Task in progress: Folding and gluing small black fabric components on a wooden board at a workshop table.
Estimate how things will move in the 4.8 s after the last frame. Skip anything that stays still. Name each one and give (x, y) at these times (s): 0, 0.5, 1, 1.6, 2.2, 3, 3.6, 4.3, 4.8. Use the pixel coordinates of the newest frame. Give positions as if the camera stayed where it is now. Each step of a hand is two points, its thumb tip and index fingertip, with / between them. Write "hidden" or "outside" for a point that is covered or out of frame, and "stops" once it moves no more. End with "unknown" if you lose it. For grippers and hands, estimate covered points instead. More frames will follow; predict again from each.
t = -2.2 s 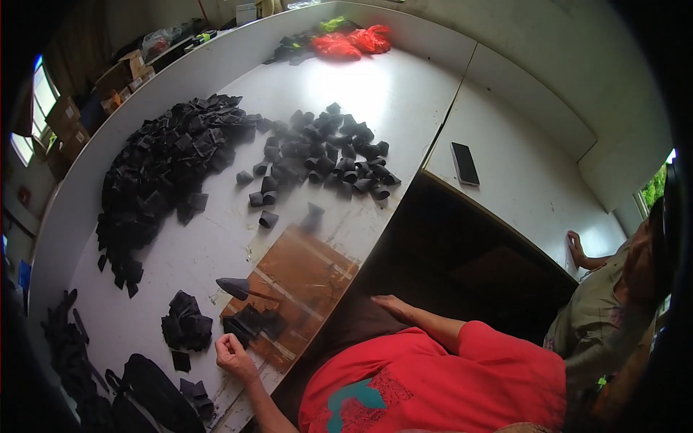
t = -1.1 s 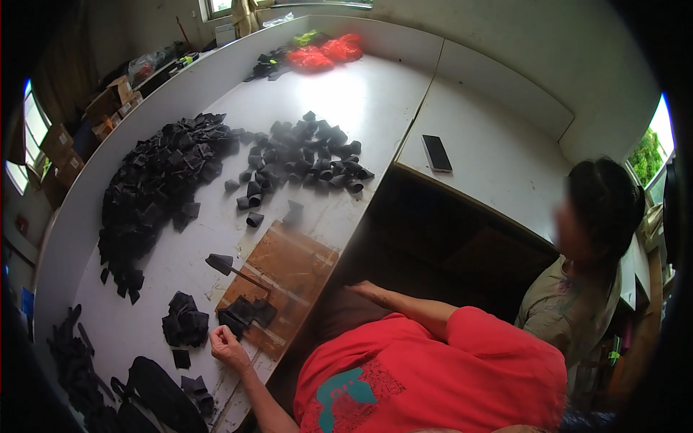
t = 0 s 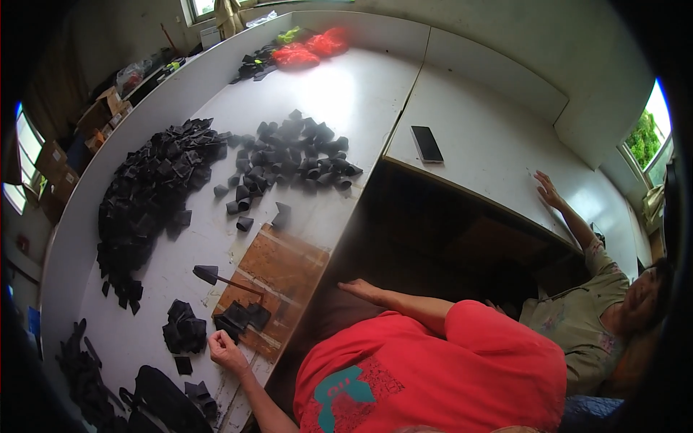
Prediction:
black fabric pocket piece: (206, 274) (206, 274) (185, 237) hidden hidden hidden hidden hidden hidden
black fabric pocket piece: hidden hidden hidden (260, 314) (271, 304) (268, 312) (269, 312) (224, 280) (224, 278)
left hand: (221, 332)/(222, 335) (227, 332)/(228, 335) (229, 334)/(230, 336) (263, 324)/(259, 320) (259, 321)/(261, 314) (266, 321)/(262, 319) (264, 319)/(260, 315) (215, 291)/(208, 277) (200, 282)/(196, 267)
right hand: (339, 286)/(345, 294) (319, 276)/(322, 272) (185, 223)/(178, 217) (293, 303)/(291, 297) (268, 294)/(271, 300) (275, 315)/(272, 311) (269, 304)/(272, 311) (212, 263)/(229, 279) (217, 259)/(221, 263)

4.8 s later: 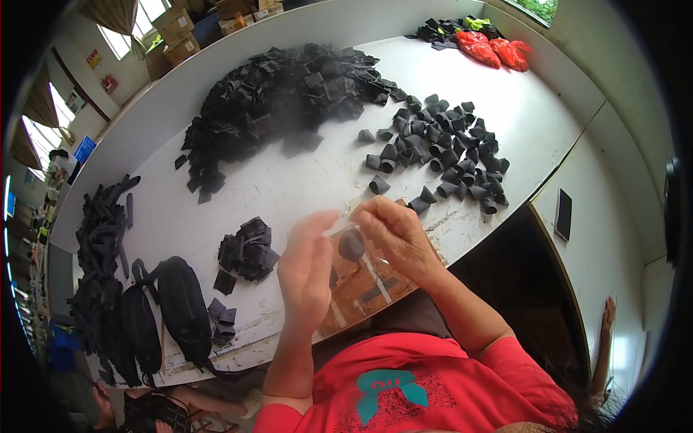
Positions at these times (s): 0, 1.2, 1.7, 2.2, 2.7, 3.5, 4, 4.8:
black fabric pocket piece: (351, 245) (345, 240) (274, 239) (271, 248) hidden hidden hidden hidden
black fabric pocket piece: hidden hidden hidden hidden hidden (324, 275) (317, 277) (346, 316)
left hand: (326, 239)/(329, 218) (337, 240)/(338, 236) (256, 237)/(264, 229) (256, 240)/(262, 238) (286, 173)/(282, 153) (212, 375)/(212, 407) (295, 297)/(294, 289) (338, 310)/(338, 307)
right hand: (358, 222)/(355, 225) (351, 250)/(355, 243) (571, 432)/outside (590, 411)/(570, 424) (568, 383)/(556, 388) (371, 309)/(370, 302) (333, 273)/(326, 264) (353, 300)/(345, 297)

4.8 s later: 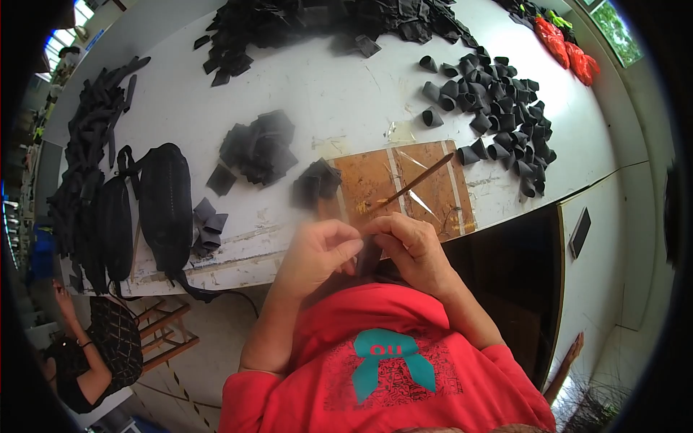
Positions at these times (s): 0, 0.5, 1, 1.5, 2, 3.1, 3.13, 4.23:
black fabric pocket piece: (367, 253) (369, 257) (379, 237) (384, 230) (398, 233) (417, 163) (416, 160) (403, 174)
left hand: (360, 244)/(360, 240) (359, 246)/(362, 243) (367, 234)/(367, 232) (370, 231)/(361, 209) (378, 233)/(378, 212) (406, 155)/(409, 143) (396, 150)/(399, 140) (376, 165)/(375, 159)
right hand: (381, 236)/(373, 230) (380, 238)/(374, 230) (383, 246)/(392, 230) (394, 225)/(395, 218) (410, 226)/(404, 241) (427, 181)/(446, 155) (423, 184)/(443, 158) (421, 179)/(426, 167)

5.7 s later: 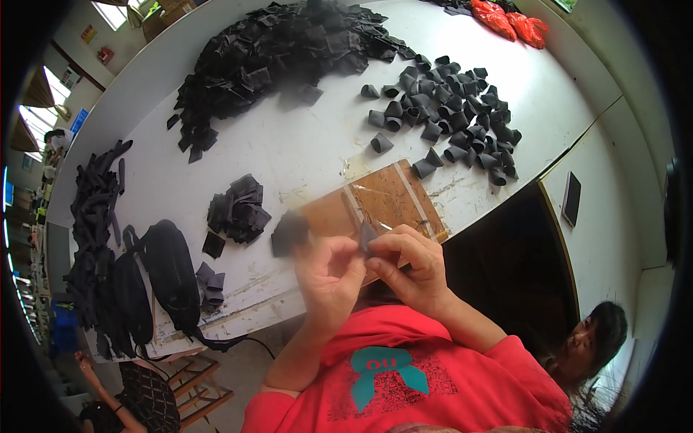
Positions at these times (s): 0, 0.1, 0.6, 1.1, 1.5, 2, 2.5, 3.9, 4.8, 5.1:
black fabric pocket piece: (367, 238) (370, 241) (375, 255) hidden hidden hidden hidden hidden hidden hidden
black fabric pocket piece: hidden hidden hidden (292, 240) (312, 253) (366, 267) (367, 267) (359, 264) (345, 207) (324, 196)
left hand: (356, 253)/(352, 249) (358, 254)/(355, 249) (362, 263)/(359, 260) (293, 249)/(285, 246) (301, 274)/(301, 267) (353, 282)/(351, 271) (354, 276)/(355, 272) (348, 264)/(348, 257) (338, 199)/(334, 174) (290, 193)/(300, 191)
right hand: (375, 261)/(379, 247) (374, 262)/(376, 249) (384, 256)/(387, 240) (433, 166)/(438, 156) (359, 261)/(356, 261) (366, 255)/(358, 246) (365, 258)/(359, 246) (369, 260)/(369, 263) (357, 205)/(364, 182) (348, 211)/(353, 189)

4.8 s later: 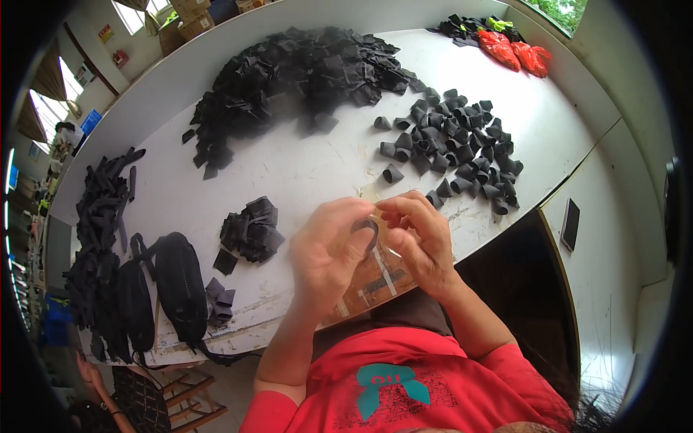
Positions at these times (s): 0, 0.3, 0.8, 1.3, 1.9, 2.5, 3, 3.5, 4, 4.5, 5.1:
black fabric pocket piece: (366, 233) (348, 222) (362, 229) (428, 168) hidden hidden hidden hidden hidden hidden hidden
left hand: (361, 225)/(357, 203) (318, 218)/(326, 217) (358, 227)/(358, 215) (299, 238)/(287, 233) (283, 251)/(280, 248) (287, 232)/(278, 241) (283, 240)/(281, 246) (296, 259)/(292, 261) (296, 259)/(296, 263) (295, 260)/(293, 261) (296, 257)/(292, 258)
right hand: (377, 231)/(382, 210) (367, 237)/(375, 217) (375, 241)/(377, 226) (432, 185)/(430, 196) (411, 241)/(414, 237) (407, 237)/(411, 237) (410, 238)/(413, 238) stops

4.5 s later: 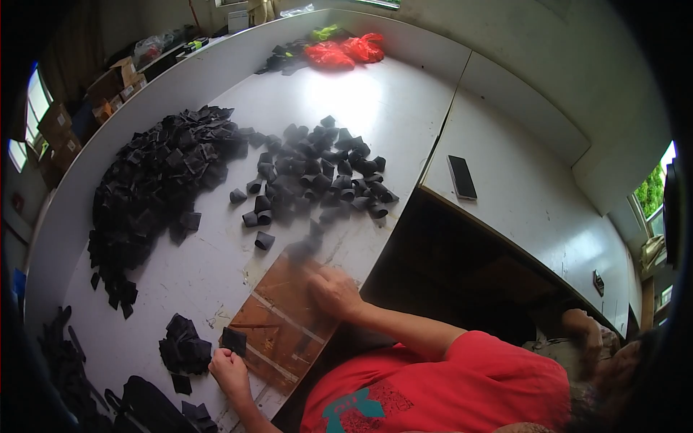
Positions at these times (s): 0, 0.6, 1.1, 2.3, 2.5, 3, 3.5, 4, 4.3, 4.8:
black fabric pocket piece: hidden hidden (212, 360) (269, 351) (267, 347) (268, 344) (287, 341) (285, 387) (246, 323) (248, 327)
left hand: (233, 354)/(232, 356) (230, 352)/(228, 354) (207, 366)/(210, 367) (261, 366)/(253, 361) (280, 358)/(274, 355) (273, 354)/(267, 354) (280, 346)/(274, 340) (275, 379)/(267, 372) (231, 329)/(226, 312) (235, 331)/(230, 310)
right hand: (315, 286)/(317, 285) (313, 286)/(317, 285) (313, 290)/(315, 289) (286, 345)/(282, 342) (287, 351)/(285, 345) (293, 350)/(283, 344) (294, 334)/(298, 339) (276, 361)/(286, 366) (237, 306)/(251, 318) (241, 315)/(258, 322)

